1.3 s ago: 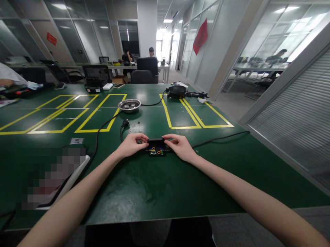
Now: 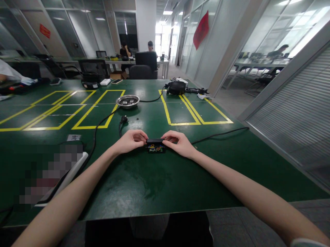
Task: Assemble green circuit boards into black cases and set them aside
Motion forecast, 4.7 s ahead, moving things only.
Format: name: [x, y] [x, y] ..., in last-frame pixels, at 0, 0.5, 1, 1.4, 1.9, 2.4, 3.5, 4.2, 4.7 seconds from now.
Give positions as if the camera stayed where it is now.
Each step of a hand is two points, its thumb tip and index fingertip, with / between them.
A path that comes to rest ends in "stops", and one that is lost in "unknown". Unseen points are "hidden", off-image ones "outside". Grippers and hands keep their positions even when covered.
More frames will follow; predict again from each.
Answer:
black case lid: [155, 142] [155, 146] [157, 147] [156, 143] [156, 144] [159, 143] [192, 111] [218, 114] [214, 119]
black case base: [156, 152] [155, 151] [157, 150] [157, 146] [156, 149] [159, 146] [191, 114] [217, 116] [213, 121]
left hand: [145, 144]/[147, 142] [153, 147]/[150, 144] [160, 154]/[148, 150] [158, 145]/[150, 147] [160, 151]/[157, 140] [159, 148]/[159, 137] [157, 148]/[162, 141] [156, 148]/[158, 146] [156, 148]/[158, 147]
right hand: [162, 142]/[161, 141] [159, 151]/[160, 146] [159, 153]/[158, 147] [160, 144]/[156, 143] [161, 140]/[157, 135] [162, 148]/[160, 142] [192, 112]/[198, 117] [213, 115]/[217, 115] [213, 119]/[217, 118]

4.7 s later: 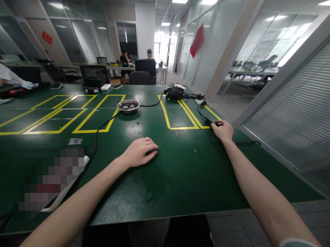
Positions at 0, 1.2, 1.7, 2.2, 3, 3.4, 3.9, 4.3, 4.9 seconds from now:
green circuit board with power cord: hidden [216, 123] [208, 124] [160, 156] [160, 151] [157, 150] [155, 146] [154, 155] [155, 154]
black case lid: [212, 123] [214, 121] [206, 123] [158, 152] [156, 142] [157, 141] [154, 141] stops
black case base: [211, 126] [211, 125] [206, 126] [158, 157] [158, 156] [158, 156] [158, 156] [158, 156] [155, 156]
left hand: [156, 152]/[159, 150] [157, 152]/[158, 152] [157, 152]/[158, 152] [159, 161]/[160, 152] [155, 158]/[160, 145] [153, 155]/[159, 146] [151, 150]/[156, 144] [145, 156]/[144, 157] [150, 157]/[146, 157]
right hand: [211, 124]/[214, 122] [214, 124]/[220, 117] [205, 127]/[208, 123] [161, 162]/[154, 155] [163, 150]/[164, 152] [160, 149]/[160, 149] [160, 145]/[159, 145] [164, 155]/[161, 156] [165, 154]/[164, 155]

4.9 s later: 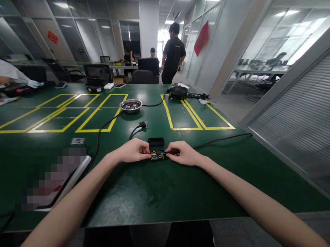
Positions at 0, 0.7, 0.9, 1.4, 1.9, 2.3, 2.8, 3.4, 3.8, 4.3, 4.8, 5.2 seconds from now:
black case lid: [156, 142] [156, 142] [156, 142] [156, 142] [157, 144] [157, 146] [157, 147] [158, 152] [159, 152] [159, 150] [159, 149] [164, 150]
black case base: [158, 159] [157, 157] [157, 157] [157, 158] [157, 158] [157, 158] [157, 158] [158, 158] [159, 156] [159, 153] [159, 152] [164, 155]
left hand: [151, 158]/[148, 158] [149, 153]/[146, 157] [149, 153]/[147, 154] [146, 153]/[147, 155] [150, 143]/[151, 141] [150, 145]/[152, 143] [149, 149]/[150, 145] [155, 155]/[154, 151] [160, 157]/[150, 155] [160, 153]/[152, 155] [161, 154]/[154, 154] [160, 156]/[163, 149]
right hand: [167, 156]/[167, 156] [166, 157]/[165, 156] [166, 157]/[164, 155] [166, 154]/[164, 156] [164, 147]/[159, 136] [164, 148]/[158, 141] [164, 148]/[158, 141] [160, 158]/[157, 152] [161, 159]/[156, 149] [161, 156]/[158, 150] [163, 153]/[165, 148] [164, 144]/[167, 146]

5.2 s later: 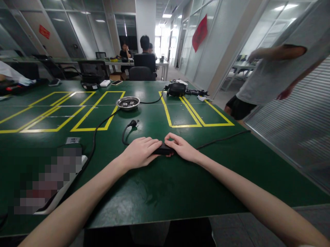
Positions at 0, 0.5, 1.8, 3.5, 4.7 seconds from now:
green circuit board with power cord: hidden hidden hidden [218, 122] [161, 146]
black case lid: [162, 148] [161, 149] [208, 122] [215, 120] [157, 141]
black case base: [163, 153] [161, 153] [207, 124] [211, 123] [161, 159]
left hand: [159, 154]/[161, 146] [158, 153]/[157, 147] [157, 149]/[159, 146] [157, 152]/[160, 150] [155, 154]/[160, 138]
right hand: [163, 142]/[166, 144] [163, 157]/[162, 148] [206, 124]/[210, 124] [214, 124]/[216, 120] [167, 150]/[167, 145]

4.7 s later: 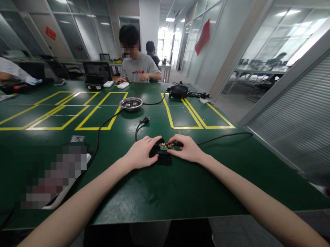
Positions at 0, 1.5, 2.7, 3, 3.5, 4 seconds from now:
green circuit board with power cord: [163, 147] [159, 149] [158, 153] stops
black case base: [164, 160] [164, 160] [159, 157] stops
left hand: [157, 155]/[161, 138] [156, 148]/[156, 146] [152, 154]/[150, 156] [151, 155]/[150, 156] [150, 153]/[148, 155] [151, 148]/[150, 149]
right hand: [168, 150]/[169, 146] [161, 153]/[158, 146] [165, 152]/[167, 153] [168, 153]/[165, 154] [169, 154]/[166, 152] [167, 149]/[165, 151]

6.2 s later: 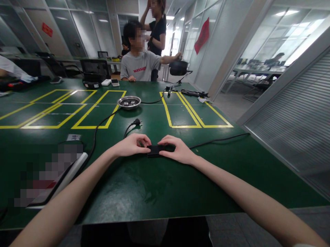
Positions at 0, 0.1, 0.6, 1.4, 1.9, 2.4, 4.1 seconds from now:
black case lid: [154, 149] [156, 149] [157, 151] [162, 149] [158, 147] [160, 148] hidden
black case base: [154, 156] [156, 154] [157, 155] [162, 154] [158, 151] [160, 152] hidden
left hand: [152, 152]/[151, 148] [154, 152]/[152, 148] [158, 159]/[147, 155] [160, 157]/[160, 148] [157, 154]/[156, 147] [158, 153]/[163, 141] [157, 152]/[159, 150]
right hand: [159, 153]/[158, 147] [159, 154]/[159, 149] [160, 155]/[159, 150] [162, 141]/[166, 145] [161, 154]/[159, 148] [162, 153]/[165, 149] unknown

